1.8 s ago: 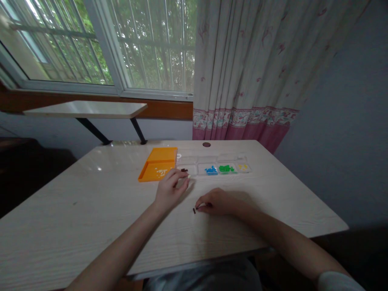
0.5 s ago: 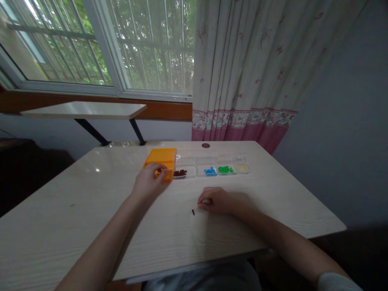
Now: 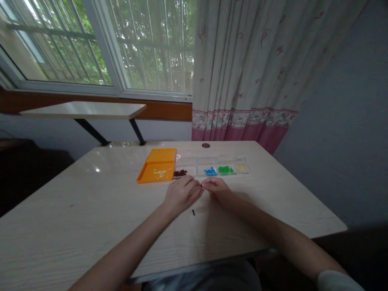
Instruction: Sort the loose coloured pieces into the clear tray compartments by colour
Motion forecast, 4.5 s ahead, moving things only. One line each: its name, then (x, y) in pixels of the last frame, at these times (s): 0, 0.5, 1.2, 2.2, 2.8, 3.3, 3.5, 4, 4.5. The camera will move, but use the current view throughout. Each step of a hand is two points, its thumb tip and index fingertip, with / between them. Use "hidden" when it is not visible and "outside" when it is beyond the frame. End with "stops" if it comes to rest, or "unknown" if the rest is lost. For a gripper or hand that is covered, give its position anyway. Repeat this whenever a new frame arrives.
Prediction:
small brown peg: (193, 213) (193, 213) (193, 213) (200, 205) (200, 190) (199, 189) (187, 174) (186, 174) hidden
small brown peg: (201, 185) (200, 185) (196, 182) (184, 172) hidden hidden hidden hidden hidden
left hand: (200, 189)/(198, 187) (198, 189)/(199, 186) (194, 184)/(195, 182) (182, 175)/(182, 173) (195, 192)/(197, 191) (196, 191)/(197, 190) (185, 178)/(186, 176) (182, 178)/(184, 174) (180, 176)/(182, 173)
right hand: (202, 185)/(203, 187) (201, 185)/(201, 188) (201, 190)/(200, 192) (206, 204)/(201, 205) (204, 192)/(204, 190) (204, 191)/(202, 188) (207, 189)/(203, 185) (207, 190)/(204, 189) (206, 191)/(203, 191)

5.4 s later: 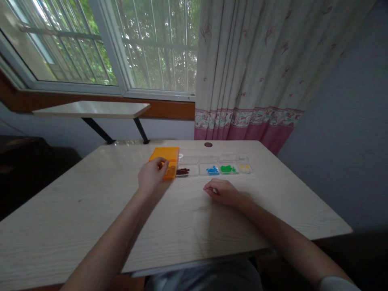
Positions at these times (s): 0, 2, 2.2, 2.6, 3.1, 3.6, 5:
orange hinged plastic case: (165, 160) (152, 169) (152, 171) (151, 176) (154, 171) (155, 168) (153, 168)
left hand: (167, 162)/(165, 163) (142, 160)/(141, 157) unknown
right hand: (208, 191)/(205, 191) (169, 186)/(168, 185) (174, 182)/(172, 174) (173, 186)/(168, 181) (169, 190)/(166, 178) (168, 191)/(167, 176) (194, 153)/(193, 151)

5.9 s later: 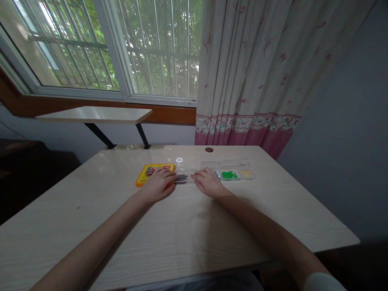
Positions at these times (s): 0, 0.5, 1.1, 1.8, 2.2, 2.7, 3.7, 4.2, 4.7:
left hand: (175, 184)/(180, 178) (174, 186)/(179, 179) (174, 187)/(180, 180) (176, 185)/(179, 178) (198, 156)/(200, 154) (200, 166)/(203, 163) (198, 188)/(204, 180) (198, 187)/(204, 179) (220, 178)/(227, 166)
right hand: (196, 181)/(191, 176) (196, 184)/(190, 176) (196, 184)/(191, 177) (206, 170)/(202, 165) (217, 158)/(216, 154) (214, 164)/(215, 163) (219, 182)/(212, 177) (226, 171)/(223, 163) (244, 172)/(240, 171)

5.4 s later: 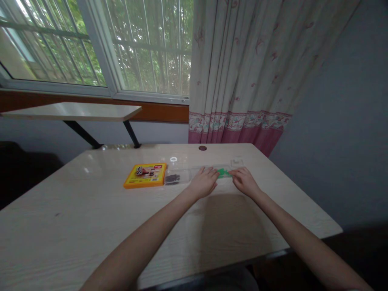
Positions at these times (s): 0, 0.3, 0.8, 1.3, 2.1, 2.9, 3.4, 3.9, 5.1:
orange hinged plastic case: (146, 175) (146, 175) (146, 175) (146, 175) (146, 175) (148, 175) (149, 175) (137, 168) (249, 154)
left hand: (217, 184)/(220, 175) (223, 169)/(222, 166) (231, 165)/(236, 158) (236, 178)/(239, 171) (236, 178)/(238, 171) (152, 163)/(145, 160) (137, 172)/(134, 178) unknown
right hand: (235, 177)/(228, 174) (244, 164)/(240, 157) (246, 161)/(244, 159) (248, 175)/(244, 168) (247, 171)/(242, 166) (245, 170)/(242, 166) (161, 168)/(169, 169) (152, 164)/(156, 166) (255, 152)/(259, 152)

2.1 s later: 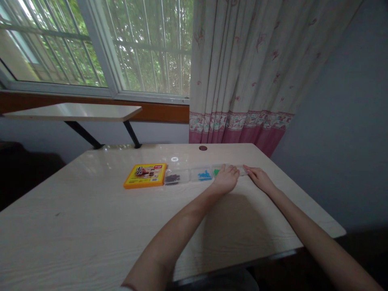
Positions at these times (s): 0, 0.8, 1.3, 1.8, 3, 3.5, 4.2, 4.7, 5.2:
orange hinged plastic case: (146, 175) (148, 175) (149, 175) (137, 168) (250, 154) stops
clear box of brown pieces: (177, 176) (177, 176) (177, 176) (177, 176) (177, 176) (177, 176) (183, 173) (239, 165) (261, 166)
left hand: (237, 179)/(239, 171) (152, 163)/(145, 160) (138, 172)/(134, 178) unknown
right hand: (247, 172)/(243, 167) (246, 170)/(242, 166) (161, 168)/(169, 169) (152, 164)/(156, 166) (256, 152)/(260, 152) (245, 155)/(250, 151) (200, 170)/(199, 163) (247, 164)/(246, 162) (266, 167)/(267, 166)

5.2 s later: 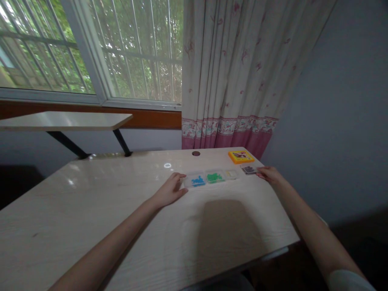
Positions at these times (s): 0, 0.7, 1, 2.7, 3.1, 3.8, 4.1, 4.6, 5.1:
clear box of blue pieces: (195, 179) (195, 180) (195, 182) (258, 176) stops
clear box of green pieces: (215, 177) (215, 177) (215, 177) (213, 186) (219, 192) (267, 189) stops
small clear box of yellow pieces: (232, 174) (232, 174) (232, 174) (232, 174) (232, 174) (232, 174) (232, 174) (242, 193) (276, 201)
left hand: (186, 189)/(187, 178) (191, 188)/(188, 172) (191, 191)/(188, 172) (212, 195)/(208, 182) (212, 209)/(209, 184) (197, 207)/(198, 200) (196, 206)/(197, 201) (192, 202)/(193, 200) (191, 202)/(192, 201)
right hand: (257, 170)/(257, 169) (251, 163)/(255, 159) (220, 174)/(219, 172) (260, 173)/(260, 172) (226, 189)/(227, 183) (274, 185)/(277, 189) (244, 175)/(245, 172) (242, 195)/(246, 187) (271, 203)/(280, 202)

